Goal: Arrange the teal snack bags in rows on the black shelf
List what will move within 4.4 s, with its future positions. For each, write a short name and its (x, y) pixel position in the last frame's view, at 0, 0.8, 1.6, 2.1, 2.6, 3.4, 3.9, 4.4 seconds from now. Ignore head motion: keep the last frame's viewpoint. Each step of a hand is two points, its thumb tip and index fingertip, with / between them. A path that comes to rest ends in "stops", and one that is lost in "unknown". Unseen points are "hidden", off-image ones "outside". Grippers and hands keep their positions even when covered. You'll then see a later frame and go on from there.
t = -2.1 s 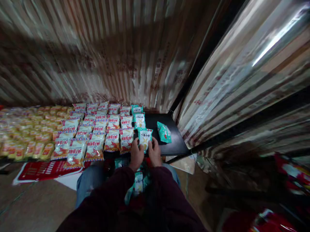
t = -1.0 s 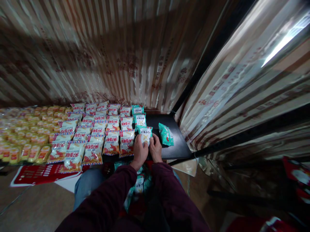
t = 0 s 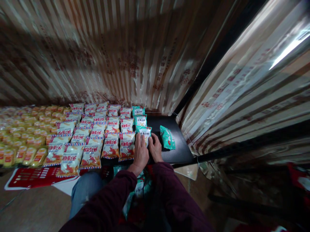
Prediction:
right hand: (151, 137)/(151, 133) (147, 130)/(147, 128) (146, 127)/(148, 122) (145, 127)/(148, 123) (148, 134)/(153, 128) (151, 155)/(151, 148) (149, 169)/(147, 160) (131, 187)/(128, 175)

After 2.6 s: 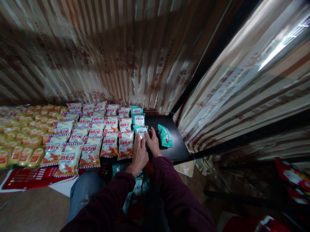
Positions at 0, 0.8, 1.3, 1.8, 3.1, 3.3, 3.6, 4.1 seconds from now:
teal snack bag: hidden hidden hidden (120, 173) (124, 177) (130, 180) (132, 182) (132, 189)
left hand: (143, 151)/(144, 138) (145, 169)/(146, 157) (144, 180)/(145, 168) (125, 185)/(123, 174) (120, 193)/(121, 178) (125, 195)/(125, 182) (127, 194)/(126, 182) (124, 193)/(124, 181)
right hand: (146, 132)/(151, 127) (149, 153)/(149, 147) (147, 167)/(145, 158) (130, 185)/(126, 174) (131, 180)/(130, 171) unknown

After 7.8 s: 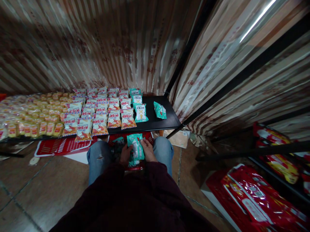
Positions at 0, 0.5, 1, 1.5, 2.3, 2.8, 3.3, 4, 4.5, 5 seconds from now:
teal snack bag: (136, 147) (138, 148) (138, 148) (135, 146) (136, 147) (136, 148) (138, 146) (139, 146) (141, 145) (141, 144)
right hand: (141, 141)/(141, 139) (144, 138)/(143, 142) (145, 137)/(143, 141) (140, 143)/(141, 138) (144, 145)/(140, 141) (142, 146)/(140, 141) (136, 150)/(139, 140) (141, 148)/(140, 140) (144, 144)/(143, 139) (145, 143)/(144, 142)

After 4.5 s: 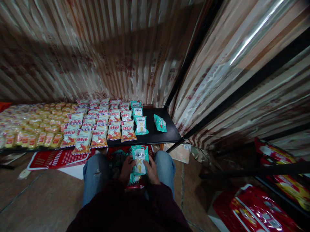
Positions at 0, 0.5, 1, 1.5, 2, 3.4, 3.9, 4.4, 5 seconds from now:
teal snack bag: (140, 160) (141, 159) (141, 157) (142, 147) (143, 137) (144, 130) stops
left hand: (138, 160)/(135, 157) (139, 159)/(136, 157) (139, 156)/(137, 156) (138, 147)/(138, 147) (139, 136)/(139, 136) (140, 135)/(137, 127) (139, 135)/(137, 127) (141, 137)/(139, 128) (143, 141)/(145, 132)
right hand: (144, 159)/(142, 153) (144, 158)/(143, 157) (146, 155)/(144, 155) (148, 145)/(145, 145) (148, 135)/(148, 134) (146, 129)/(149, 126) stops

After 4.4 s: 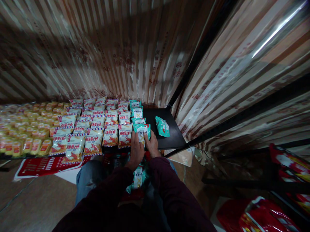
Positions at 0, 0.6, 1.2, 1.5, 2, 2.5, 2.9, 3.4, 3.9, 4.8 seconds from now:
left hand: (140, 143)/(138, 132) (142, 148)/(144, 137) (143, 146)/(145, 136) (143, 145)/(145, 135) (143, 147)/(145, 136) (143, 147)/(144, 138) (143, 146)/(144, 137) (142, 145)/(144, 136) (142, 145)/(144, 137) (141, 152)/(144, 143)
right hand: (146, 133)/(149, 129) (146, 135)/(147, 131) (146, 133)/(147, 131) (146, 133)/(147, 130) (147, 136)/(148, 131) (148, 139)/(149, 134) (148, 137)/(149, 133) (147, 135)/(147, 131) (146, 136)/(145, 129) (151, 143)/(153, 136)

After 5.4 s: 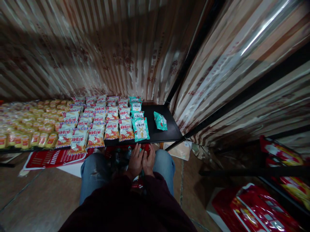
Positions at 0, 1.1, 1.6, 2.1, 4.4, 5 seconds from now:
teal snack bag: hidden (130, 166) (127, 162) (124, 164) (132, 157) (131, 158)
right hand: (146, 152)/(148, 145) (132, 165)/(132, 160) (131, 163)/(129, 158) (124, 170)/(124, 161) (140, 155)/(138, 155) (140, 155)/(139, 154)

